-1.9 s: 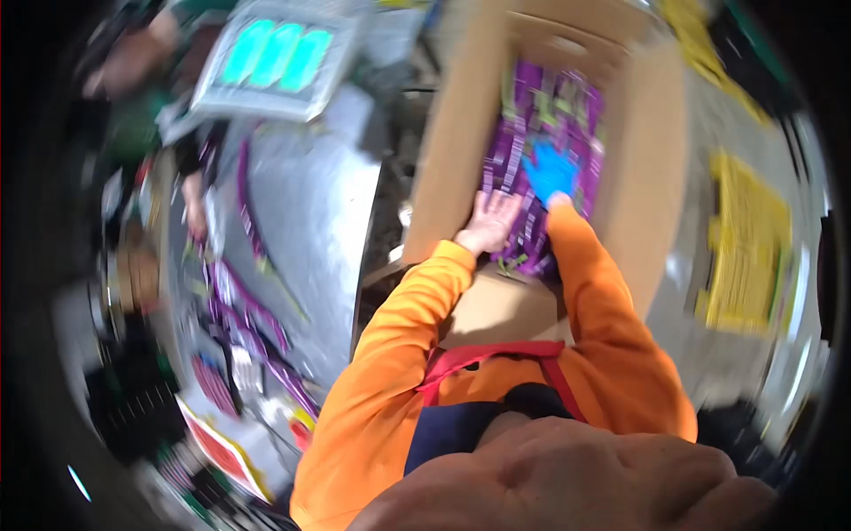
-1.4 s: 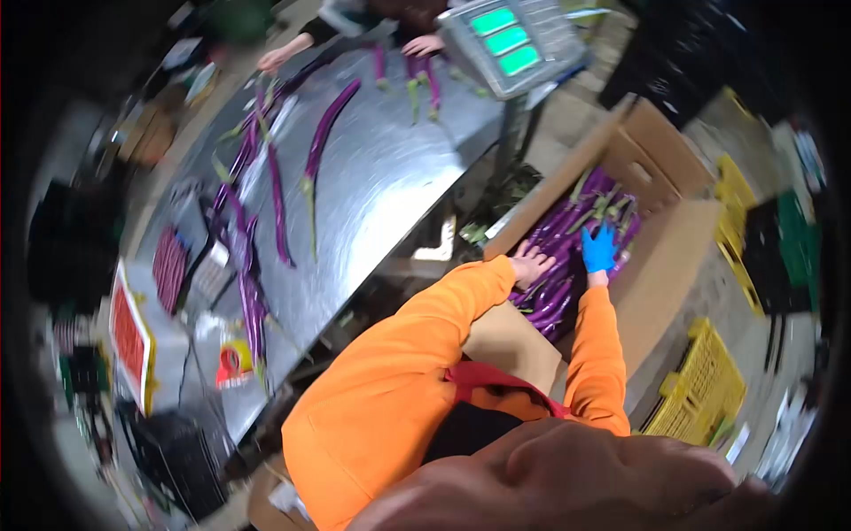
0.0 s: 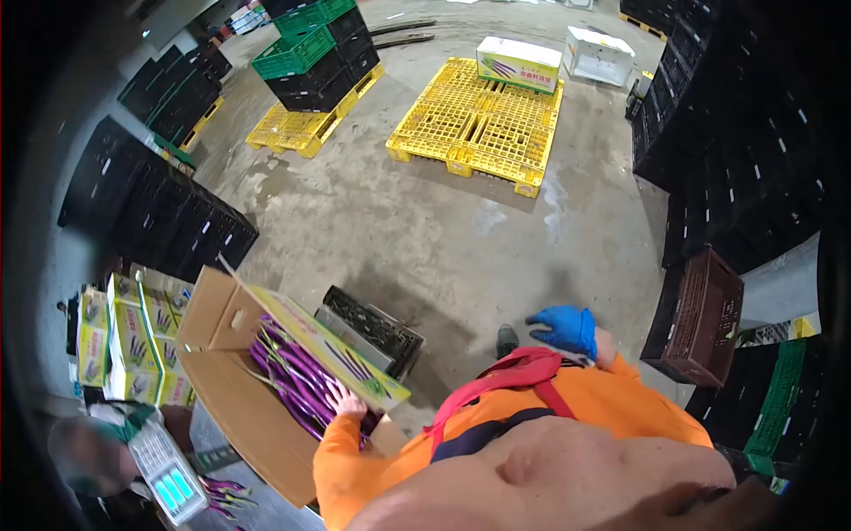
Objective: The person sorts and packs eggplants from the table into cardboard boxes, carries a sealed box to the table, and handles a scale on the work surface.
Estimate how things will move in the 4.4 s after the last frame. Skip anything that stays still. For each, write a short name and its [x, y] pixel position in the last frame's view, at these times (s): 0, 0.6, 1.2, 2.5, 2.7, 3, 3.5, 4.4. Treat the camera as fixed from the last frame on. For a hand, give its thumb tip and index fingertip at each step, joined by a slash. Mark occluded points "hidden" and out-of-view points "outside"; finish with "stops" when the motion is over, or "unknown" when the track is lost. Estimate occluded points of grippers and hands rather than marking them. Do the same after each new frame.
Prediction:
left hand: [365, 396]/[349, 382] [362, 407]/[348, 399] [351, 502]/[358, 512] [229, 302]/[233, 302] [184, 311]/[187, 314] [143, 302]/[144, 304] [104, 316]/[105, 318] [81, 318]/[79, 327]
right hand: [533, 342]/[530, 330] [437, 222]/[429, 220] [385, 179]/[390, 180] [172, 230]/[172, 232] [149, 252]/[149, 254] [105, 280]/[105, 286] [90, 291]/[91, 295] [83, 304]/[85, 310]

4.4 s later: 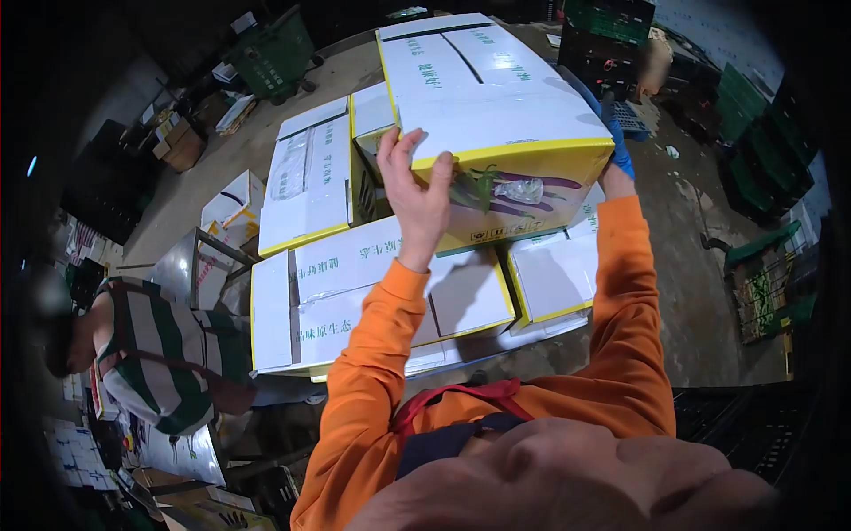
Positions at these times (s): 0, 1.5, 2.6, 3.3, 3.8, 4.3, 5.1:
sealed white and yellow eggplant carton: [495, 126] [445, 157] [441, 142] [381, 229] [351, 249] [369, 237] [347, 325]
left hand: [452, 158]/[408, 128] [359, 201]/[367, 195] [378, 173]/[434, 173] [270, 276]/[322, 275] [215, 348]/[249, 356] [240, 386]/[281, 390] [224, 482]/[258, 483]
right hand: [597, 107]/[574, 105] [542, 197]/[531, 186] [530, 181]/[513, 173] [497, 256]/[491, 232] [496, 41]/[504, 39] [421, 50]/[425, 65] [424, 99]/[426, 92]

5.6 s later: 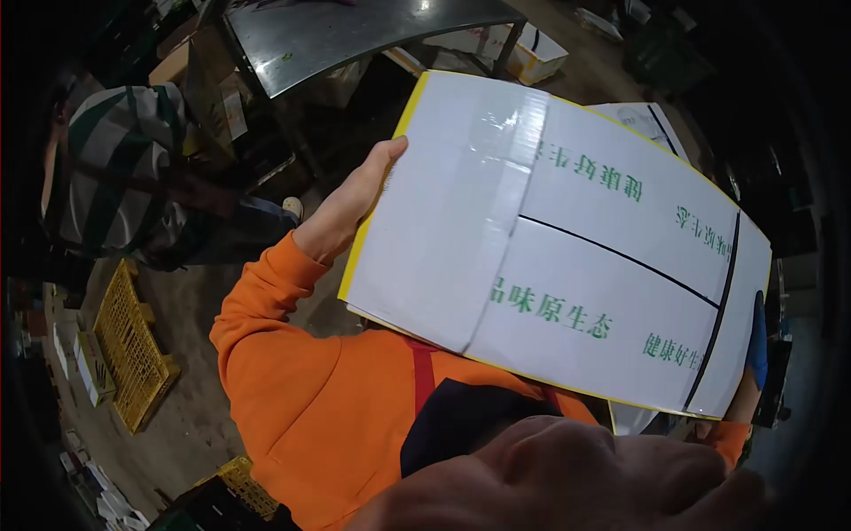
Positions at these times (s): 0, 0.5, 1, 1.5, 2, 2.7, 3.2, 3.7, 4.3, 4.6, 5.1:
sealed white and yellow eggplant carton: [558, 239] [421, 199] [389, 110] [379, 53] [372, 33] [379, 14] outside outside outside stops
left hand: [403, 141]/[430, 167] [233, 162]/[262, 160] [213, 118]/[237, 110] [230, 51]/[251, 45] [249, 16]/[262, 16] outside outside outside [327, 8]/[327, 11] [285, 170]/[303, 166] [267, 368]/[277, 349]
right hand: [752, 291]/[728, 282] [663, 179]/[647, 172] [542, 16]/[541, 15] outside outside outside outside outside outside [314, 56]/[318, 60] [211, 297]/[221, 297]

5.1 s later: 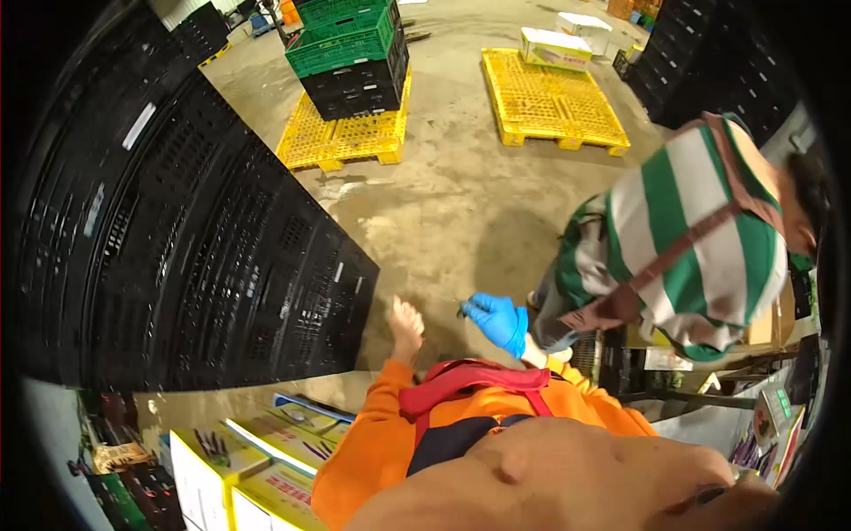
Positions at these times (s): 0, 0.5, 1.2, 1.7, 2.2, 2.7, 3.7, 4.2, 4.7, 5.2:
small curved knife: hidden hidden hidden hidden hidden hidden [784, 401] [777, 415] [768, 465] [756, 473]
right hand: [471, 300]/[467, 307] [476, 103]/[469, 103] [575, 77]/[571, 75] [645, 129]/[642, 126] [705, 157]/[702, 159] [749, 213]/[747, 214] [782, 397]/[781, 401] [772, 416]/[768, 420] [765, 457]/[763, 460] [754, 472]/[751, 474]

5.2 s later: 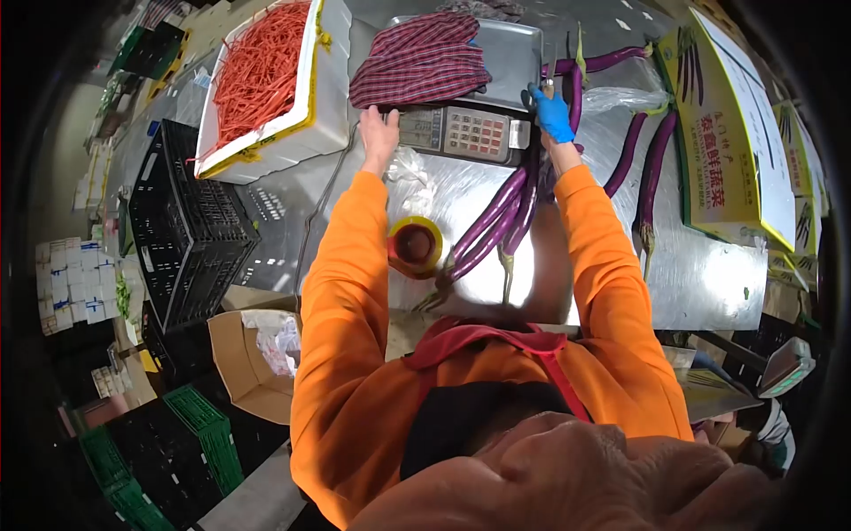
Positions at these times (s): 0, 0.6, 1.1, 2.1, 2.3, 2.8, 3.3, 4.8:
tabletop digital scale with steel tray: [459, 96] [471, 98] [460, 110] [462, 103] [471, 102] [434, 109] [320, 245] [305, 150]
red plaid cloth: [419, 60] [416, 64] [420, 63] [419, 60] [435, 49] [372, 51] [257, 234] [256, 148]
left hand: [405, 114]/[383, 106] [383, 97]/[378, 113] [361, 84]/[374, 86] [378, 71]/[386, 70] [383, 60]/[391, 60] [272, 111]/[285, 93] [206, 300]/[211, 285] [225, 189]/[237, 182]
right hand: [538, 85]/[538, 86] [534, 90]/[526, 96] [530, 121]/[522, 102] [532, 70]/[522, 74] [545, 83]/[537, 79] [562, 77]/[552, 68] [417, 201]/[423, 182] [319, 91]/[338, 82]

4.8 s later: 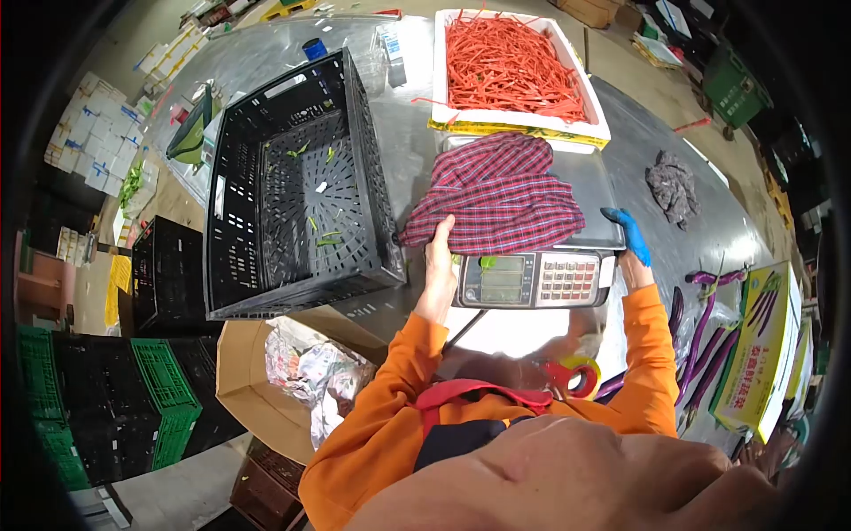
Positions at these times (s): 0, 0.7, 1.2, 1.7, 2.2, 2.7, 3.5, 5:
tabletop digital scale with steel tray: [535, 236] [498, 176] [487, 180] [481, 176] [483, 169] [481, 148] [468, 151] [520, 181]
red plaid cloth: [495, 196] [471, 143] [459, 151] [447, 156] [454, 147] [447, 130] [438, 115] [506, 127]
white foam box of red ties: [512, 77] [512, 77] [494, 45] [497, 47] [493, 43] [487, 36] stops
small curved knife: hidden hidden [512, 70] [559, 61] [523, 50] [570, 77] [558, 169] [562, 266]
black plastic crate with green scraps: [303, 192] [303, 192] [303, 192] [303, 192] [303, 192] [303, 192] [292, 183] [388, 215]
left hand: [447, 219]/[449, 214] [416, 170]/[417, 170] [416, 184]/[412, 180] [417, 201]/[413, 200] [415, 199]/[412, 194] [403, 170]/[402, 165] [383, 256]/[363, 266] [477, 332]/[471, 326]
right hand: [610, 213]/[611, 207] [571, 163]/[555, 165] [520, 93]/[524, 73] [559, 74]/[560, 57] [516, 59]/[528, 57] [564, 81]/[567, 93] [542, 158]/[534, 158] [543, 280]/[540, 282]

